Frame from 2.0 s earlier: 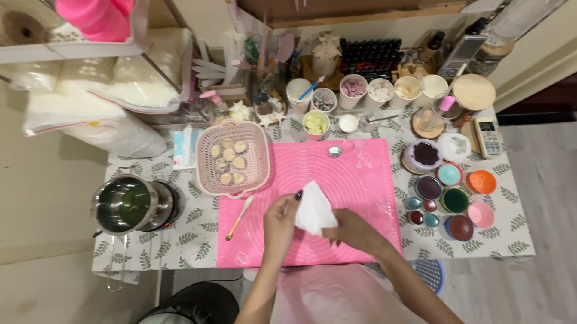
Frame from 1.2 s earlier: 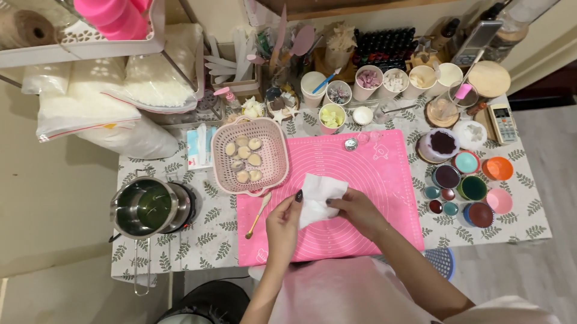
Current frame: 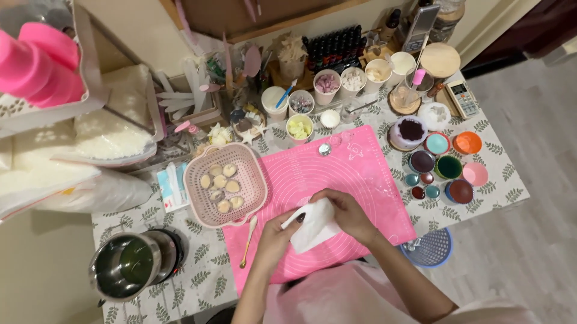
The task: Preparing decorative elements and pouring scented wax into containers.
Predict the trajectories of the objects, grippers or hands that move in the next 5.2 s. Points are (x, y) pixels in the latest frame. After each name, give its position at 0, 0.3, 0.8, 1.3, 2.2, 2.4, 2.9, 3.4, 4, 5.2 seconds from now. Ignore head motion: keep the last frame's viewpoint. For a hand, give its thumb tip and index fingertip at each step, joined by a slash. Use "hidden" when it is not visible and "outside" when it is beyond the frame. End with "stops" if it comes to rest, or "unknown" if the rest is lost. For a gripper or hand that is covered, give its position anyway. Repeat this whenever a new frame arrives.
white paper tissue: (314, 225) (340, 200) (340, 182) (336, 218) (227, 259) (217, 273) (253, 266) (363, 240) (380, 244) (378, 237)
left hand: (300, 222)/(305, 211) (323, 196)/(333, 183) (325, 175)/(330, 167) (325, 220)/(332, 199) (195, 279)/(204, 230) (150, 297)/(186, 232) (217, 265)/(248, 210) (367, 255)/(375, 218) (374, 235)/(382, 232) (374, 224)/(376, 232)
right hand: (327, 208)/(314, 208) (348, 168)/(344, 164) (356, 174)/(348, 174) (352, 205)/(349, 202) (239, 254)/(232, 253) (224, 271)/(216, 257) (264, 265)/(258, 256) (361, 237)/(352, 236) (378, 247)/(365, 238) (377, 241)/(367, 230)

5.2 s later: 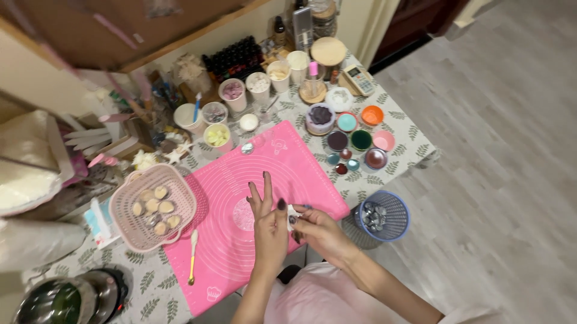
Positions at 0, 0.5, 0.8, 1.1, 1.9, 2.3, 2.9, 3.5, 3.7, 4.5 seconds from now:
white paper tissue: (293, 217) (229, 256) (256, 235) (237, 231) (245, 230) stops
long silver spoon: (271, 103) (271, 103) (271, 103) (271, 103) (271, 103) (294, 108) (266, 112) (70, 315) outside outside
steel melting pot with wire handle: (52, 304) (52, 304) (52, 304) (52, 304) (52, 304) (52, 304) (52, 304) outside outside outside
left hand: (284, 206)/(293, 213) (211, 263)/(213, 238) outside outside outside unknown
right hand: (295, 220)/(286, 213) (246, 258)/(240, 253) (264, 231)/(266, 235) (245, 229)/(241, 221) (259, 183)/(262, 171) (307, 98)/(311, 98) (295, 101)/(289, 103) (95, 290)/(97, 287) (91, 303)/(92, 301) (89, 317)/(90, 312)

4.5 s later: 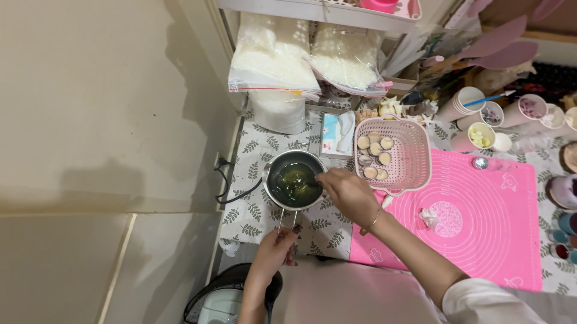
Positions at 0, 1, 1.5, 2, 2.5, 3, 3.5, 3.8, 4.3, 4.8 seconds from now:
long silver spoon: (312, 184) (337, 177) hidden hidden hidden (348, 169) (348, 158) (345, 162) (322, 172) (332, 175)
paper cup of small metal wick tabs: (490, 114) (490, 114) (490, 114) (494, 112) outside (384, 242) (349, 202) stops
steel melting pot with wire handle: (295, 180) (309, 167) stops
left hand: (296, 232)/(296, 238) (256, 248)/(253, 222) (496, 154)/(489, 139) (487, 127)/(483, 100) outside/(572, 90) (393, 251)/(361, 221) (361, 222)/(335, 188) (328, 217)/(308, 207) (309, 226)/(298, 219) (308, 215)/(309, 222)
right hand: (321, 183)/(317, 178) (341, 198)/(329, 181) (326, 228)/(326, 209) unknown

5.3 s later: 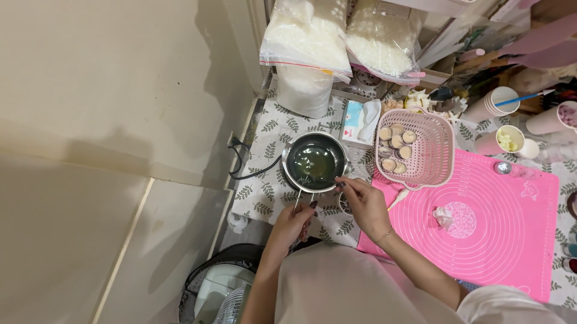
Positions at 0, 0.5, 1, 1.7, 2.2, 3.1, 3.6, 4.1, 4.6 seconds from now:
long silver spoon: (326, 181) (319, 189) (311, 185) (314, 179) (315, 178) (327, 171) (371, 199) (373, 201) (323, 162)
right hand: (346, 188)/(337, 180) (341, 199)/(331, 190) (331, 199)/(322, 189) (338, 186)/(327, 181) (343, 184)/(332, 179) (356, 178)/(345, 174) (402, 206)/(391, 200) (394, 218)/(387, 206) (335, 163)/(331, 157)

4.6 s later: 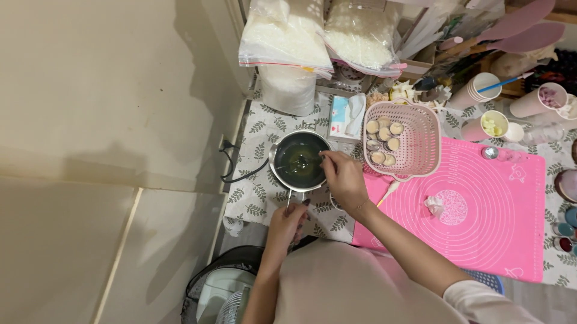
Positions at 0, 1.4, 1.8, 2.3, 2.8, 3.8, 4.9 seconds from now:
long silver spoon: (316, 158) (300, 167) (299, 167) (301, 170) (302, 173) (369, 195) (304, 164)
right hand: (327, 159)/(323, 153) (318, 175)/(310, 167) (321, 176)/(313, 168) (328, 175)/(317, 170) (330, 177)/(319, 174) (394, 209)/(386, 202) (317, 159)/(312, 157)

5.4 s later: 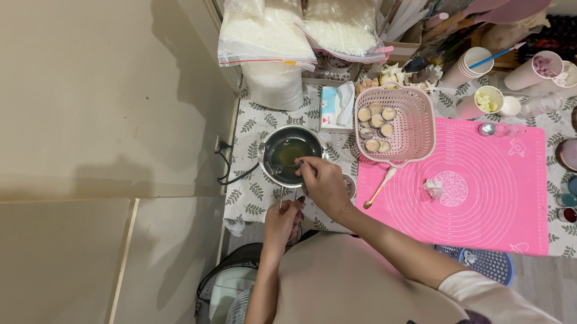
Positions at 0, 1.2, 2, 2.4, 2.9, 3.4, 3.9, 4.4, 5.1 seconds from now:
long silver spoon: (291, 165) (304, 169) (365, 186) (378, 185) (473, 196) outside outside outside outside
steel melting pot with wire handle: (292, 157) (292, 158) (290, 156) (295, 156) (366, 144) (539, 165) outside outside outside
left hand: (299, 201)/(297, 217) (299, 202)/(297, 217) (296, 204)/(295, 215) (297, 204)/(295, 215) (358, 211)/(354, 226) (509, 224)/(503, 238) outside outside outside
right hand: (305, 163)/(299, 161) (332, 167)/(322, 166) (391, 188)/(381, 185) (408, 188)/(396, 186) (516, 210)/(499, 205) outside outside outside outside

